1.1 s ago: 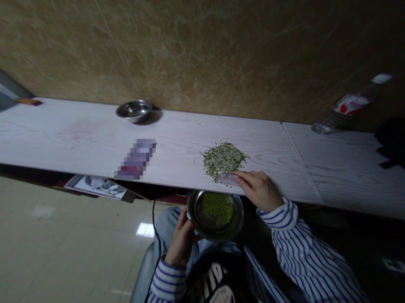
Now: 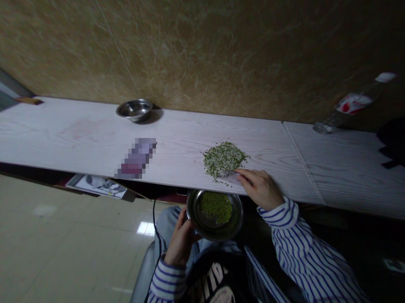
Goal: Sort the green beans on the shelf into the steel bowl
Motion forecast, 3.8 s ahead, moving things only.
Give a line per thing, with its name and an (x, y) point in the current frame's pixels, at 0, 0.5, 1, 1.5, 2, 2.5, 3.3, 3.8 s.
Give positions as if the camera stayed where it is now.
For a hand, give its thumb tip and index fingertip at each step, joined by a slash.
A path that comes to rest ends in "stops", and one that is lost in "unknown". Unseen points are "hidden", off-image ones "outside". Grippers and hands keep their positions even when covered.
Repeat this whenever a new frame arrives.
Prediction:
steel bowl with green beans: (215, 215) (215, 215) (215, 215) (215, 215) (214, 215) (218, 214) (215, 219) (216, 224)
clear plastic scraper: (231, 177) (230, 177) (228, 177) (223, 177) (220, 179) (220, 185) (239, 181) (243, 181)
left hand: (196, 219)/(192, 203) (195, 220)/(192, 204) (195, 220)/(192, 203) (195, 219)/(192, 203) (195, 219)/(191, 204) (198, 219)/(194, 203) (200, 232)/(194, 213) (201, 237)/(196, 218)
right hand: (240, 177)/(234, 172) (238, 177)/(233, 172) (237, 178)/(231, 173) (232, 177)/(226, 172) (228, 177)/(221, 172) (229, 183)/(222, 178) (245, 182)/(241, 173) (251, 184)/(246, 173)

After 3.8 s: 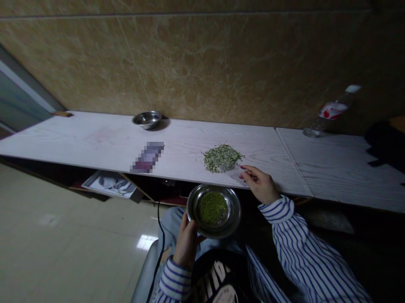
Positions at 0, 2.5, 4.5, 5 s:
steel bowl with green beans: (214, 211) hidden hidden (227, 201)
clear plastic scraper: (237, 173) (228, 166) (226, 150) (222, 149)
right hand: (243, 174)/(239, 167) (234, 164)/(233, 164) (230, 150)/(230, 150) (228, 150)/(227, 149)

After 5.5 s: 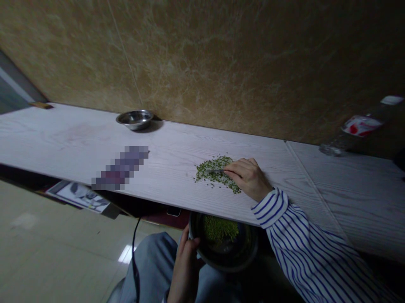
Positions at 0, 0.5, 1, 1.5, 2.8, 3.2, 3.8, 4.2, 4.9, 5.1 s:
steel bowl with green beans: (223, 241) (220, 240) (219, 239) (214, 236) (217, 241) (212, 239) (211, 239) (218, 241) (222, 244) (222, 244)
clear plastic scraper: (217, 173) (216, 175) (216, 183) (193, 160) (222, 183) (210, 179) (202, 189) (218, 183) (237, 188) (249, 193)
pile of green beans and rice: (217, 172) (216, 172) (216, 171) (211, 175) (219, 177) (216, 177) (224, 171) (222, 172) (223, 176) (225, 177)
left hand: (200, 235)/(196, 217) (196, 234)/(193, 216) (195, 235)/(193, 217) (186, 235)/(185, 218) (190, 239)/(189, 219) (185, 239)/(185, 219) (184, 238)/(184, 219) (191, 238)/(190, 219) (194, 241)/(192, 220) (195, 242)/(193, 220)
right hand: (226, 172)/(223, 172) (225, 176)/(222, 175) (227, 182)/(224, 182) (204, 157)/(201, 159) (238, 181)/(227, 180) (218, 185)/(214, 176) (207, 191)/(207, 185) (223, 185)/(221, 181) (249, 193)/(243, 186) (261, 199)/(254, 193)

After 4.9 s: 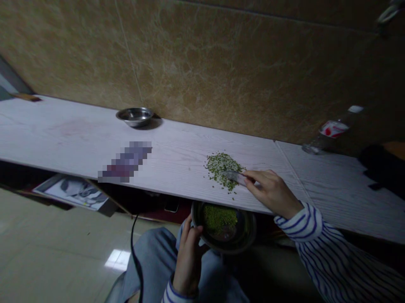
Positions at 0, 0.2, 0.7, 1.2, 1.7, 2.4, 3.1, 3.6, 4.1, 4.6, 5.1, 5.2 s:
clear plastic scraper: (236, 178) (247, 182) (248, 187) (247, 191) (254, 194) (253, 205) (247, 206) (238, 190) (252, 186) (256, 178) (256, 176) (255, 173)
left hand: (200, 225)/(195, 209) (201, 225)/(196, 209) (204, 225)/(200, 210) (204, 226)/(200, 210) (204, 226)/(199, 209) (205, 226)/(200, 210) (205, 226)/(199, 209) (204, 225)/(198, 209) (206, 226)/(202, 211) stops
right hand: (246, 181)/(242, 176) (256, 187)/(251, 182) (260, 192)/(253, 188) (259, 197)/(251, 192) (270, 202)/(261, 196) (271, 214)/(263, 209) (263, 212)/(254, 207) (251, 194)/(243, 190) (267, 194)/(261, 189) (269, 184)/(262, 178) (269, 182)/(263, 176) (268, 179)/(262, 173)

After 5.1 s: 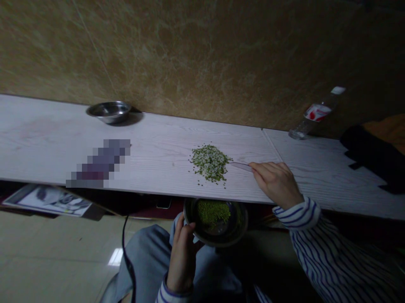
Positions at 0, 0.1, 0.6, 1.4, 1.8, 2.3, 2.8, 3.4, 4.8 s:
clear plastic scraper: (242, 167) (241, 163) (236, 178) (244, 189) (241, 188) (239, 188) (239, 188) (238, 189) (234, 188)
right hand: (254, 171)/(249, 166) (254, 168)/(248, 163) (250, 183)/(243, 179) (262, 199)/(254, 193) (258, 197)/(250, 190) (256, 197)/(248, 190) (255, 196)/(247, 189) (256, 197)/(248, 191) (250, 196)/(242, 189)

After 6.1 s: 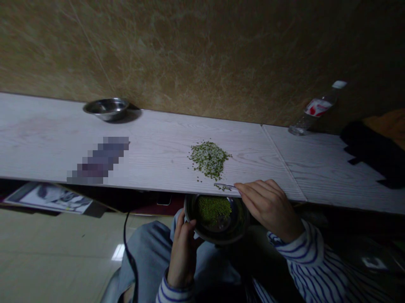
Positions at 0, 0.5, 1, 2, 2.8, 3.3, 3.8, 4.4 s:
clear plastic scraper: (227, 187) (234, 187) (236, 193) (236, 192) (236, 187) (239, 186) (231, 185) (227, 187)
right hand: (243, 194)/(235, 187) (251, 194)/(244, 188) (254, 201)/(246, 194) (254, 202)/(246, 194) (252, 196)/(245, 188) (254, 193)/(247, 186) (247, 194)/(240, 186) (243, 193)/(234, 186)

